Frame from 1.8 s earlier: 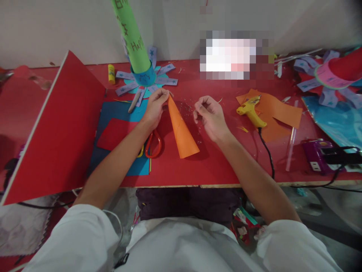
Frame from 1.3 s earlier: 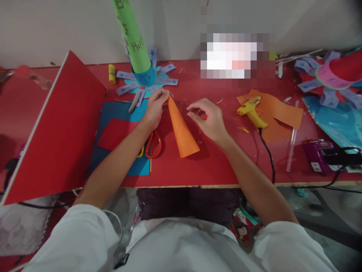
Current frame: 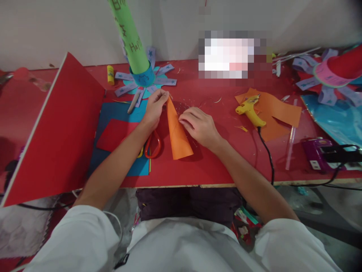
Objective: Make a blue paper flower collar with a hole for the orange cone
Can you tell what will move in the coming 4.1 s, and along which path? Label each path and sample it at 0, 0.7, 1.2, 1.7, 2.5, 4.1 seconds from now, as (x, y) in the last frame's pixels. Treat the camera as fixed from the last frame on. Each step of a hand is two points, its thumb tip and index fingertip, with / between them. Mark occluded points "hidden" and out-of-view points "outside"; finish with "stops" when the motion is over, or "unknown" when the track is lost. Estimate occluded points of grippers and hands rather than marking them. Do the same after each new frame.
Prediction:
orange paper cone: (178, 133) (178, 134) (171, 128) (174, 132) (172, 135) hidden
right hand: (182, 118)/(179, 123) (185, 123)/(183, 125) (184, 126)/(182, 128) (179, 123)/(178, 121) (179, 121)/(176, 121) (185, 116)/(183, 120)

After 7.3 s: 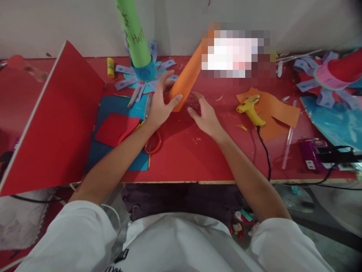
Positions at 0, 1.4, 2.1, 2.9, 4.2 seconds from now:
scissors with yellow and red handles: (150, 138) (150, 138) (150, 138) (158, 125) (163, 125)
left hand: (181, 97)/(174, 73) (179, 93)/(174, 75) (130, 144)/(132, 123) (143, 131)/(147, 123) (142, 128)/(146, 114)
right hand: (186, 109)/(187, 91) (189, 108)/(190, 89) (156, 154)/(149, 152) (162, 142)/(170, 138) (165, 132)/(171, 135)

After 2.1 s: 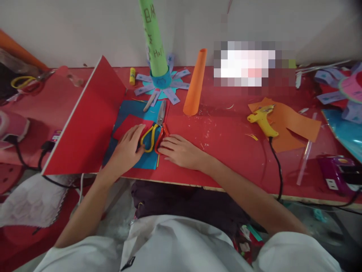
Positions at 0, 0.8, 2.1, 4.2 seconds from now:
scissors with yellow and red handles: (158, 128) (169, 128) (173, 129) (173, 128)
left hand: (142, 144)/(147, 125) (155, 133)/(160, 126) (155, 130)/(159, 117) (148, 121)/(135, 125)
right hand: (165, 155)/(159, 153) (172, 144)/(179, 141) (175, 135)/(180, 139) (175, 136)/(180, 139)

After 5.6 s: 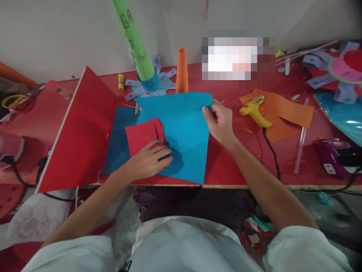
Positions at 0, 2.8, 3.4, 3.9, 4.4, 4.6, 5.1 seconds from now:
blue paper sheet: (178, 134) (197, 112) (202, 99) (203, 111) (197, 102) (190, 101) (190, 114)
small red paper piece: (145, 137) (135, 135) stops
left hand: (168, 162)/(170, 160) (159, 107)/(153, 91) (174, 108)/(178, 97) (187, 130)/(193, 131) (164, 107)/(166, 103) (165, 103)/(162, 93) (167, 103)/(166, 105)
right hand: (203, 106)/(208, 118) (227, 98)/(226, 105) (239, 81)/(238, 96) (234, 87)/(241, 103) (226, 96)/(220, 102) (219, 98)/(215, 103) (212, 99)/(211, 98)

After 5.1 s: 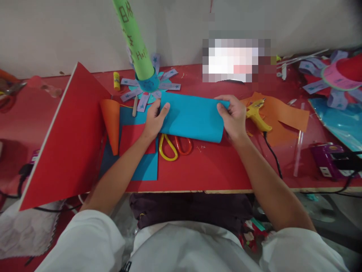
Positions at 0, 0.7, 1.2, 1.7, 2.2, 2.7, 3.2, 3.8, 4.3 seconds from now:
blue paper sheet: (192, 117) (195, 124) (198, 123) (198, 124) (199, 124) (200, 122) (200, 122) (198, 120) (197, 120)
left hand: (169, 105)/(167, 107) (173, 108)/(172, 105) stops
right hand: (216, 102)/(214, 102) (214, 109)/(212, 105) (216, 108)/(214, 103) (218, 106)/(215, 103) (217, 107)/(214, 104) (217, 105)/(216, 102) stops

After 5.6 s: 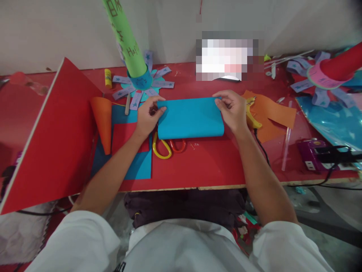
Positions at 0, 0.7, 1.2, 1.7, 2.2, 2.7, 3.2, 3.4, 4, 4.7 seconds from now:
blue paper sheet: (190, 118) (190, 118) (190, 119) (189, 119) (188, 106) (187, 106) (188, 106) (191, 106) stops
left hand: (167, 107)/(163, 101) (165, 106)/(164, 101) (165, 106)/(164, 102) (165, 105)/(163, 102) (167, 91)/(166, 87) (164, 98)/(166, 94) (165, 99)/(166, 96) (167, 100)/(167, 96) (166, 99)/(168, 94) (170, 107)/(174, 103)
right hand: (213, 99)/(212, 98) (214, 98)/(212, 99) (214, 98)/(212, 98) (213, 99)/(210, 99) (210, 90)/(209, 92) (205, 94)/(202, 94) (204, 93)/(201, 92) (207, 93)/(203, 92) stops

